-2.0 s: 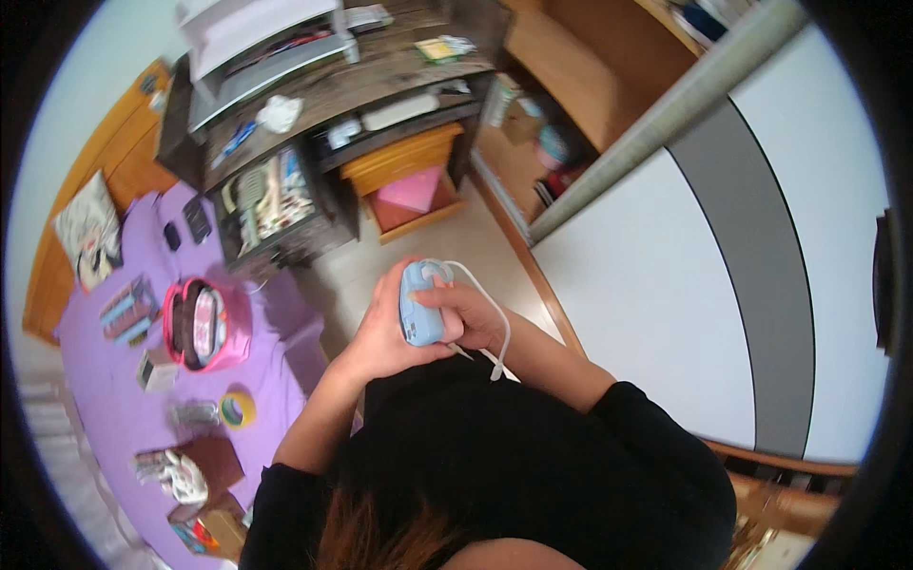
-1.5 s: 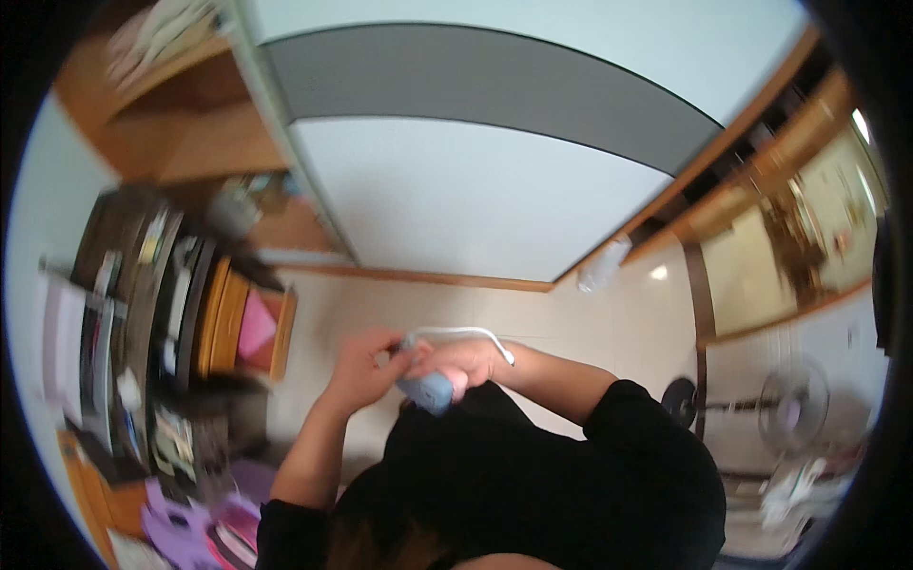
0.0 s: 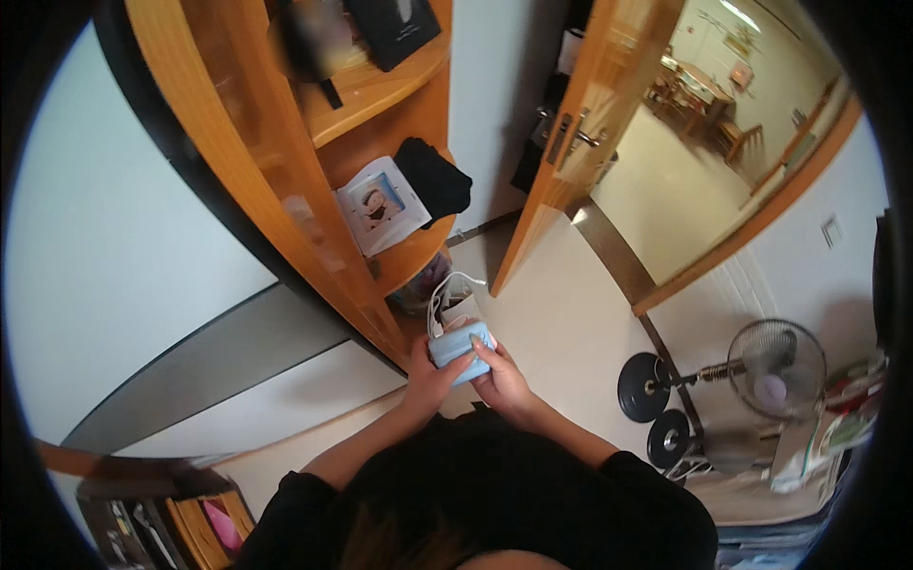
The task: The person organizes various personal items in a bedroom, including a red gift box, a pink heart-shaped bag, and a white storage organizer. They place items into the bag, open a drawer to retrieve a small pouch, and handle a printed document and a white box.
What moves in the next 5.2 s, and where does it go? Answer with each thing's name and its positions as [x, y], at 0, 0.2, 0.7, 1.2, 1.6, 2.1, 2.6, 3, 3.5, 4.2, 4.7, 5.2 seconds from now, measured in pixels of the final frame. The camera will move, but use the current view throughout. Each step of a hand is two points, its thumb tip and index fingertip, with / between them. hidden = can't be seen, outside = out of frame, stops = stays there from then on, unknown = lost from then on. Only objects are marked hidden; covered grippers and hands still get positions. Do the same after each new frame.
light blue power bank with white cable: [461, 349] [444, 320] [373, 235] [375, 216] hidden hidden hidden hidden hidden hidden hidden hidden
left hand: [467, 356]/[446, 339] [453, 326]/[424, 314] [424, 414]/[422, 417] [433, 470]/[437, 467] [323, 554]/[324, 558] unknown
right hand: [479, 340]/[468, 327] [463, 307]/[442, 304] [364, 217]/[372, 212] [368, 211]/[374, 198] [439, 231]/[449, 224] [416, 383]/[424, 377] [261, 475]/[264, 473] [254, 490]/[256, 484] [230, 535]/[235, 528] [164, 551]/[167, 548] [156, 565]/[162, 564] outside/[170, 569]

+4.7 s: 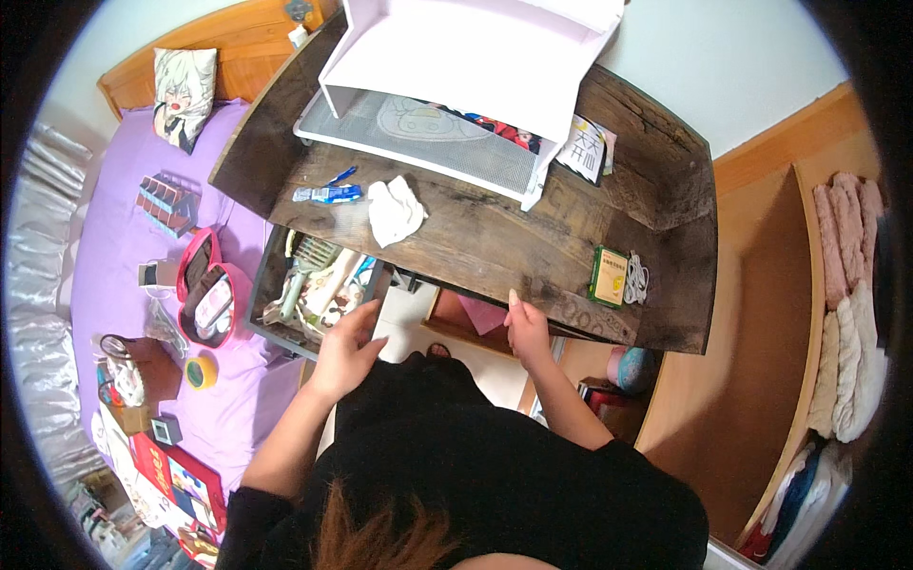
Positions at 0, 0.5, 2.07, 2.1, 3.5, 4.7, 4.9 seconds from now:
white scalloped storage organizer: [464, 60] [464, 60] [497, 24] [501, 22] [649, 224] [686, 279] [667, 261]
left hand: [382, 336]/[378, 319] [434, 254]/[431, 223] [379, 53]/[392, 50] [379, 51]/[392, 47] [503, 286]/[539, 253] [428, 283]/[459, 225] [393, 193]/[407, 193]
right hand: [514, 295]/[509, 320] [492, 321]/[490, 339] [493, 377]/[488, 387] [494, 377]/[489, 387] [596, 389]/[617, 346] [615, 414]/[640, 382] [612, 422]/[637, 385]

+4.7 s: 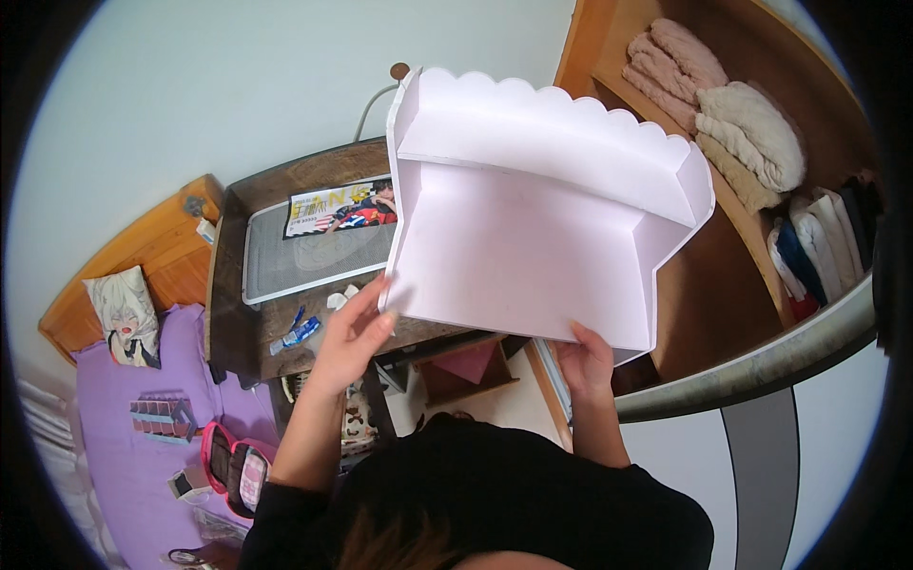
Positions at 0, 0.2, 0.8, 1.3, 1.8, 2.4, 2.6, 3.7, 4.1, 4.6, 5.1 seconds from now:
white scalloped storage organizer: [539, 214] [536, 216] [526, 255] [633, 255] [594, 314] [677, 304] [693, 293] [709, 281] [719, 300] [716, 302] [725, 301]
left hand: [393, 322]/[389, 282] [343, 283]/[350, 281] [361, 193]/[342, 218] [362, 218]/[353, 238] [468, 360]/[451, 207] [641, 327]/[611, 249] [677, 309]/[654, 241] [514, 333]/[500, 311] [509, 366]/[495, 356] [508, 373]/[488, 371] [451, 345]/[451, 351]
right hand: [577, 326]/[578, 296] [581, 333]/[580, 301] [571, 363]/[574, 329] [580, 373]/[576, 347] [616, 414]/[610, 380] [676, 366]/[667, 354] [679, 356]/[667, 345] [685, 289]/[684, 287] [696, 304]/[696, 300] [699, 309]/[698, 305] [709, 310]/[706, 307]

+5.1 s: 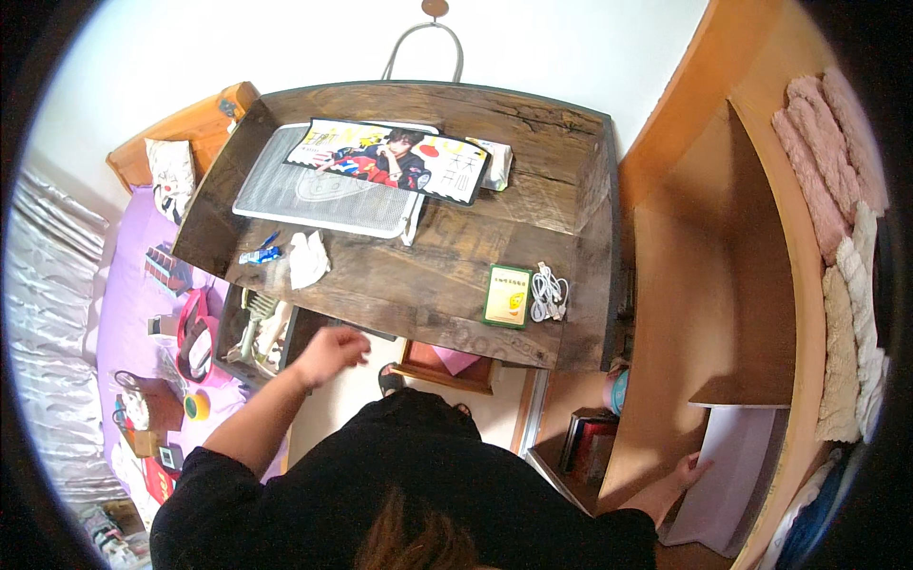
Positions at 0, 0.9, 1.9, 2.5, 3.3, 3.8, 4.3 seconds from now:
white scalloped storage organizer: [730, 473] [654, 501] [654, 501] [654, 501] hidden hidden hidden
printed fan banner with portrait: [388, 158] [396, 145] [650, 251] [652, 359] [285, 333] [184, 438] [183, 487]
white-framed mesh tray stand: [331, 192] [331, 192] [331, 192] [327, 157] [219, 304] [175, 416] [174, 488]
left hand: [365, 344]/[368, 347] [346, 142]/[350, 144] [288, 211]/[299, 208] [289, 209]/[296, 186] [249, 418]/[252, 373] [213, 489]/[207, 456] [201, 537]/[193, 517]
right hand: [712, 464]/[714, 459] [488, 398]/[491, 394] [633, 380]/[628, 334] [642, 478]/[647, 445] [365, 403]/[333, 366] [201, 447]/[209, 448] [183, 491]/[196, 500]

